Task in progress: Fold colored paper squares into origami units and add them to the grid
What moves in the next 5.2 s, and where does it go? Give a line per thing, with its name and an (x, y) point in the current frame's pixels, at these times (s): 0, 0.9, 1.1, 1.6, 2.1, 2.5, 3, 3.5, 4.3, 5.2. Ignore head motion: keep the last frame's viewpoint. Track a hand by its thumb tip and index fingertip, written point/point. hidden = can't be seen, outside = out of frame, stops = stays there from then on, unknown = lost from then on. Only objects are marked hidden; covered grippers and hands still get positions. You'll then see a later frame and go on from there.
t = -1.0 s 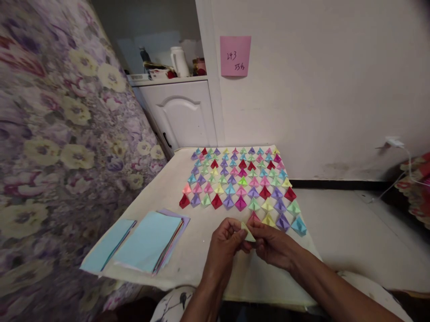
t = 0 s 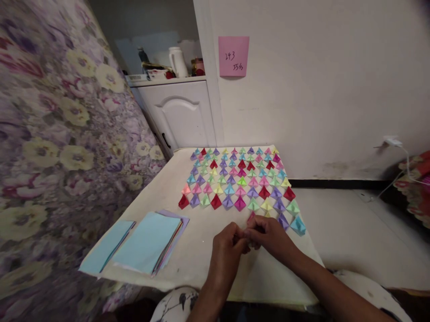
yellow origami unit: (246, 234) (245, 227) (246, 225) (246, 224) (243, 225) (242, 226) (242, 225) (240, 228) (239, 230) (242, 233)
thin white stick: hidden (236, 226) hidden hidden hidden hidden hidden (229, 228) (230, 236) hidden
left hand: (248, 239)/(245, 243) (244, 229)/(241, 226) (242, 227)/(240, 221) (244, 228)/(245, 227) (242, 230)/(246, 225) (238, 230)/(245, 229) (239, 233)/(246, 227) (234, 231)/(238, 226) (235, 233)/(240, 229) (239, 235)/(244, 230)
right hand: (245, 232)/(250, 237) (250, 221)/(251, 226) (251, 220)/(251, 224) (251, 227)/(249, 224) (250, 230)/(245, 229) (248, 232)/(244, 229) (247, 231)/(247, 231) (247, 231)/(249, 233) (250, 235)/(249, 237) (252, 231)/(246, 232)

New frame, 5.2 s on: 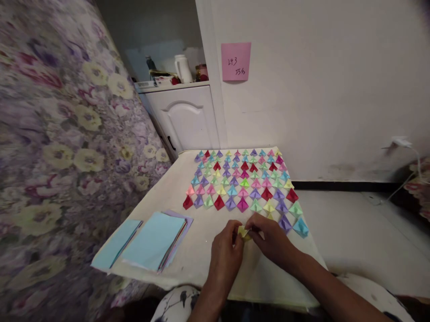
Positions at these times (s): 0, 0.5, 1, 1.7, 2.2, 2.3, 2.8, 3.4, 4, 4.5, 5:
yellow origami unit: (243, 233) (244, 234) (242, 231) (245, 228) (247, 229) (247, 229) (245, 230) (243, 242) hidden hidden (247, 255)
thin white stick: hidden hidden hidden hidden hidden hidden (237, 229) (237, 241) hidden hidden (253, 244)
left hand: (241, 235)/(246, 230) (244, 234)/(244, 235) (241, 228)/(239, 231) (240, 230)/(243, 221) (245, 233)/(248, 236) (243, 234)/(247, 235) (236, 235)/(242, 229) (236, 243)/(239, 246) (237, 248)/(241, 251) (238, 249)/(242, 251) (233, 248)/(239, 247)
right hand: (254, 231)/(247, 232) (252, 227)/(252, 226) (246, 237)/(245, 232) (254, 229)/(253, 231) (255, 233)/(254, 236) (254, 233)/(254, 237) (256, 232)/(254, 235) (248, 243)/(247, 245) (242, 246)/(242, 251) (246, 246)/(245, 251) (255, 247)/(250, 243)

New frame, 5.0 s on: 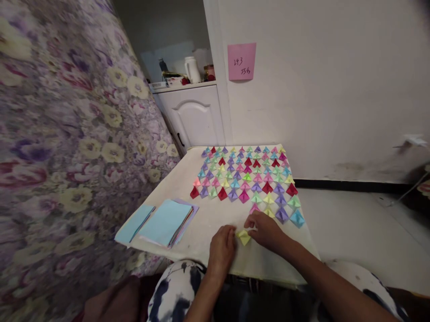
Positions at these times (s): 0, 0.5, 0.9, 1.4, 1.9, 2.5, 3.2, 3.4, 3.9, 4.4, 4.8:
yellow origami unit: (244, 237) (240, 236) (244, 237) (247, 238) (246, 238) (243, 237) (246, 237) (247, 237) (243, 217) (242, 206) (242, 209)
thin white stick: (251, 229) hidden hidden hidden hidden hidden (254, 213) (260, 200) (268, 195) stops
left hand: (232, 230)/(238, 231) (233, 234)/(237, 229) (232, 233)/(237, 232) (239, 229)/(243, 233) (239, 229)/(242, 232) (233, 239)/(239, 237) (233, 237)/(240, 233) (242, 237)/(246, 235) (238, 216)/(238, 221) (240, 206)/(239, 209) (231, 202)/(233, 209)
right hand: (252, 231)/(248, 228) (244, 232)/(245, 235) (248, 232)/(246, 228) (256, 224)/(255, 228) (255, 230)/(251, 230) (246, 233)/(247, 236) (258, 216)/(253, 214) (266, 203)/(260, 202) (271, 197)/(267, 197) stops

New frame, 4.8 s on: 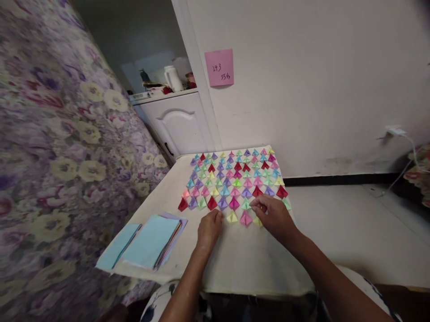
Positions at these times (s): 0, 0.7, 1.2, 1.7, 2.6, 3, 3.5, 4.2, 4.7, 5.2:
light blue paper square: (151, 241) (151, 241) (151, 241) (151, 241) (151, 241) (151, 241) (149, 240) (147, 241) (164, 234) (210, 242)
left hand: (220, 214)/(223, 221) (224, 225)/(226, 227) (226, 230)/(230, 223) (228, 227)/(230, 224) (206, 228)/(210, 228) (159, 247)/(161, 241) (166, 252)/(162, 243) (156, 251)/(160, 248) (174, 250)/(181, 247) (209, 272)/(217, 263)
right hand: (256, 208)/(253, 211) (254, 211)/(251, 213) (252, 212)/(250, 217) (252, 213)/(250, 217) (242, 236)/(240, 240) (234, 270)/(232, 277) (231, 273)/(231, 279) (232, 273)/(231, 279) (222, 239)/(215, 251) (224, 242)/(219, 236)

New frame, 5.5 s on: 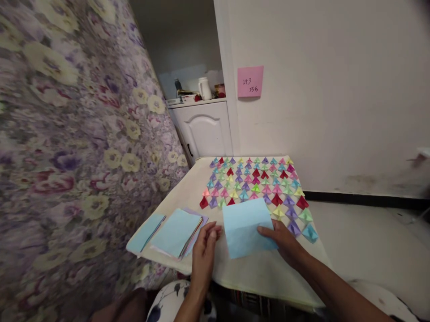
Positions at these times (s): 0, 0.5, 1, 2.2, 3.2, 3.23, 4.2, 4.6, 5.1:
light blue paper square: (249, 227) (247, 226) (245, 228) (246, 233) (249, 241) (249, 241) (244, 224) (242, 211) (236, 216)
left hand: (214, 232)/(216, 224) (237, 234)/(232, 221) (237, 238)/(236, 233) (235, 235)/(231, 240) (245, 236)/(244, 242) (245, 235)/(244, 242) (245, 230)/(246, 231) (248, 217)/(249, 219) (243, 222)/(245, 223)
right hand: (260, 228)/(253, 222) (258, 229)/(252, 224) (257, 232)/(254, 230) (259, 233)/(259, 210) (255, 240)/(250, 224) (255, 240)/(250, 223) (256, 232)/(254, 221) (267, 213)/(262, 201) (258, 235)/(250, 230)

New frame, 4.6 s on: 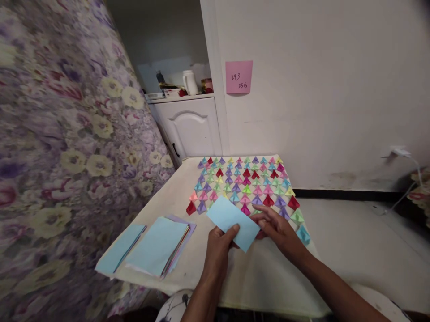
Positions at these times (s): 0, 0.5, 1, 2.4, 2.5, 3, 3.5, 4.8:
light blue paper square: (233, 224) (227, 229) (228, 230) (231, 227) (231, 229) (230, 231) (236, 234) (249, 240)
left hand: (239, 226)/(240, 227) (234, 232)/(236, 233) (236, 232)/(239, 236) (236, 233)/(247, 240) (239, 235)/(246, 238) (240, 235)/(240, 240) (247, 239)/(247, 245) (236, 232)/(237, 230)
right hand: (260, 221)/(254, 207) (251, 246)/(242, 241) (251, 242)/(244, 239) (252, 228)/(256, 233) (252, 229)/(256, 234) (252, 232)/(253, 222) (253, 232)/(252, 226) (252, 242)/(251, 244)

